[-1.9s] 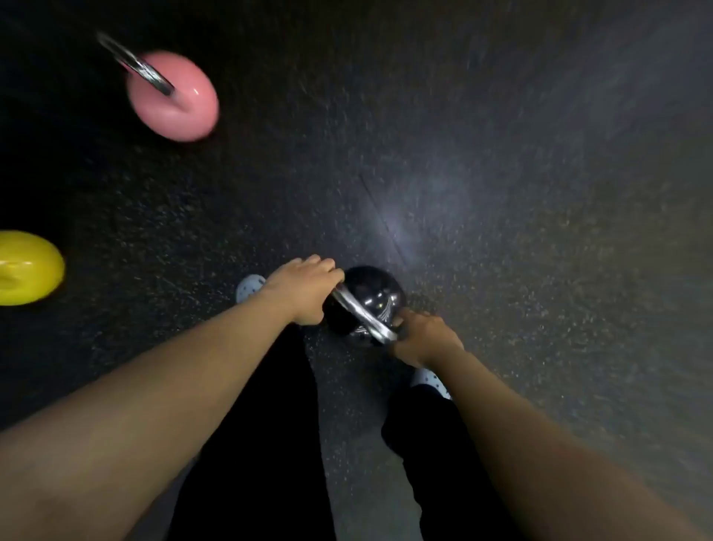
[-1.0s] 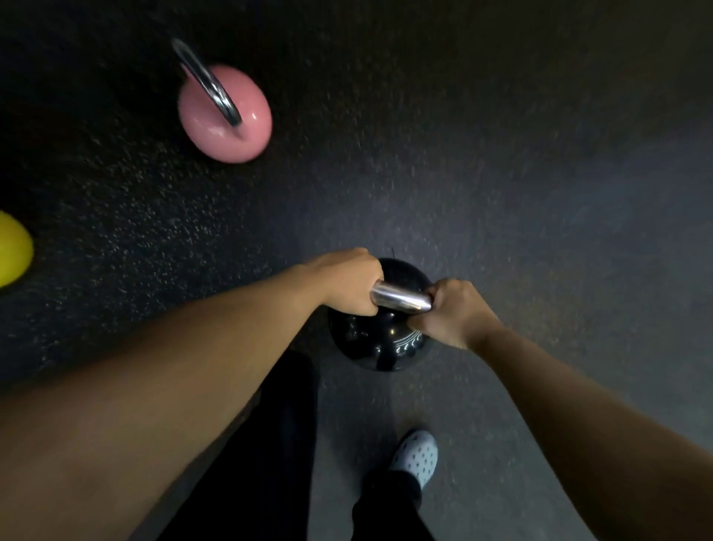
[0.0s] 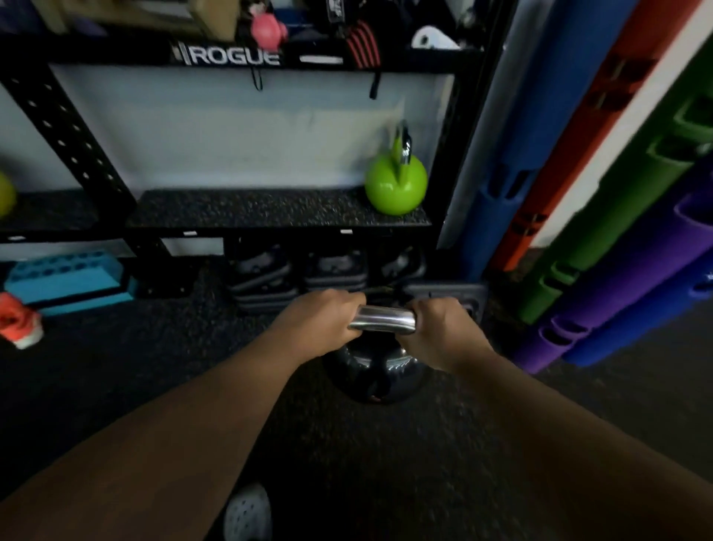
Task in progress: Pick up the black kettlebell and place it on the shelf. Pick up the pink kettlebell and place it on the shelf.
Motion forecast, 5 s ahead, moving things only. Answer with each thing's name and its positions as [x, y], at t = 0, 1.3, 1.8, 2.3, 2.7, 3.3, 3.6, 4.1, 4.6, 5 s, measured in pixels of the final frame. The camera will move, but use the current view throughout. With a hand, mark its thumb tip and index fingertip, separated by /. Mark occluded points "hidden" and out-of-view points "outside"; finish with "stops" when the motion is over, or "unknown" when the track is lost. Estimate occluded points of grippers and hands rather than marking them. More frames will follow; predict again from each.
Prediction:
black kettlebell: [378, 354] [333, 191] [333, 183] stops
pink kettlebell: outside outside outside outside outside outside outside [333, 438] [232, 273] [185, 192]
left hand: [356, 320]/[351, 314] [316, 148]/[313, 144] [310, 164]/[316, 136] [331, 283]/[344, 269] [324, 475]/[342, 458] outside outside [310, 439]/[300, 433] [210, 262]/[208, 266] [175, 182]/[168, 183]
right hand: [398, 321]/[404, 321] [339, 149]/[342, 146] [342, 169]/[350, 146] [375, 283]/[379, 260] [383, 478]/[381, 454] outside outside [342, 443]/[347, 442] [238, 260]/[244, 261] [193, 180]/[191, 177]

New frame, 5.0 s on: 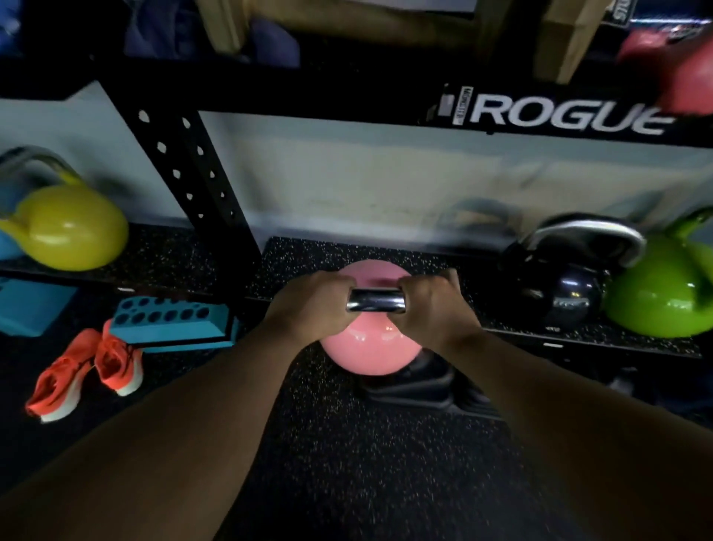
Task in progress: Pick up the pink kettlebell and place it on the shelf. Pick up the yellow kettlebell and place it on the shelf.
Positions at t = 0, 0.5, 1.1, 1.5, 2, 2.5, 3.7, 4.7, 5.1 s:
pink kettlebell: [372, 318] [360, 264] [364, 253] [362, 245] stops
yellow kettlebell: outside outside outside outside outside outside outside [46, 318] [99, 244]
left hand: [359, 300]/[348, 301] [346, 230]/[342, 221] [352, 207]/[348, 197] [254, 298]/[240, 271] outside outside outside outside [57, 210]/[59, 202]
right hand: [391, 303]/[388, 297] [380, 235]/[385, 231] [386, 212]/[391, 200] [291, 280]/[268, 245] outside outside outside [20, 293]/[25, 281] [92, 207]/[98, 206]

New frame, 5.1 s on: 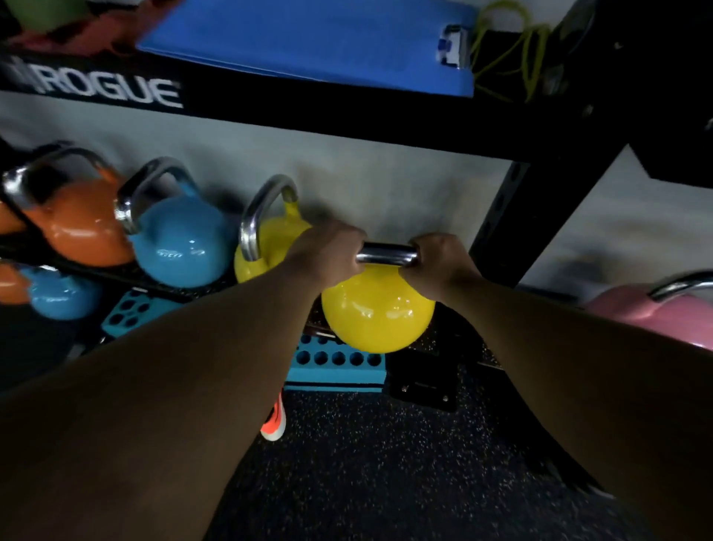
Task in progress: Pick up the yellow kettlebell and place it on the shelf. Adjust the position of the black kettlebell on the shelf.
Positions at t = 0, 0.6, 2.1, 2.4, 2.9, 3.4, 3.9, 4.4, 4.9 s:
yellow kettlebell: [378, 301] [387, 287] stops
left hand: [359, 263]/[355, 253] [377, 236]/[373, 228] outside outside outside outside outside outside outside
right hand: [408, 265]/[404, 263] [417, 240]/[418, 235] outside outside outside outside outside outside outside

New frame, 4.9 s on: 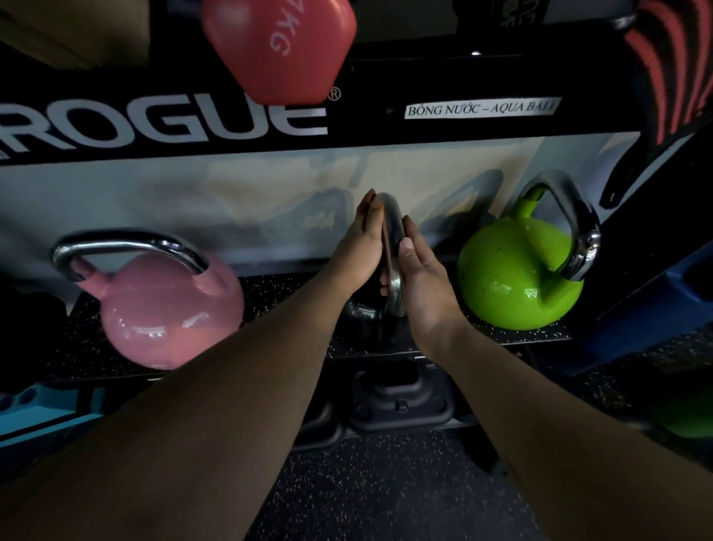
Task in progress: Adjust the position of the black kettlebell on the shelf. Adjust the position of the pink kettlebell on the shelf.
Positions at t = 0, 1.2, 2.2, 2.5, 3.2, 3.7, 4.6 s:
black kettlebell: [377, 294] [370, 294] [356, 283] stops
pink kettlebell: [167, 303] [167, 303] [161, 304] [145, 311] [132, 304] stops
left hand: [377, 201]/[373, 190] [372, 199]/[369, 192] [64, 247]/[61, 245] [57, 220]/[74, 223] [55, 201]/[118, 215] [56, 206]/[110, 215] [59, 208]/[114, 220]
right hand: [403, 240]/[403, 216] [401, 242]/[400, 217] [95, 235]/[146, 235] [74, 249]/[118, 257] [66, 241]/[88, 225] [57, 245]/[80, 228] [60, 244]/[88, 228]

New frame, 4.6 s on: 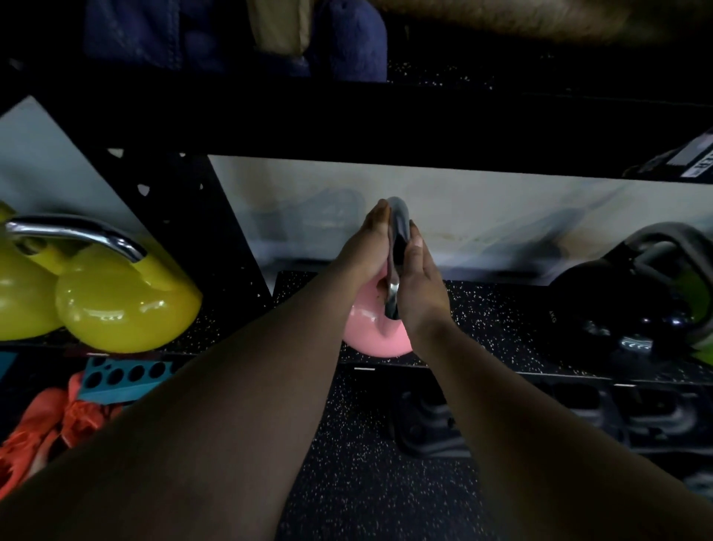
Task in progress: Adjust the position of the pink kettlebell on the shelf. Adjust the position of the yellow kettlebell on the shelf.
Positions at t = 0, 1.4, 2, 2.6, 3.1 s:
pink kettlebell: [387, 299] [373, 291] stops
yellow kettlebell: [125, 292] [125, 292] [144, 293] [152, 289] [150, 290]
left hand: [386, 200]/[392, 215] outside [37, 207]/[51, 205] [61, 191]/[93, 184] [59, 195]/[90, 183]
right hand: [419, 237]/[412, 223] [39, 263]/[77, 226] [41, 235]/[78, 243] [46, 228]/[77, 209] [46, 230]/[78, 210]

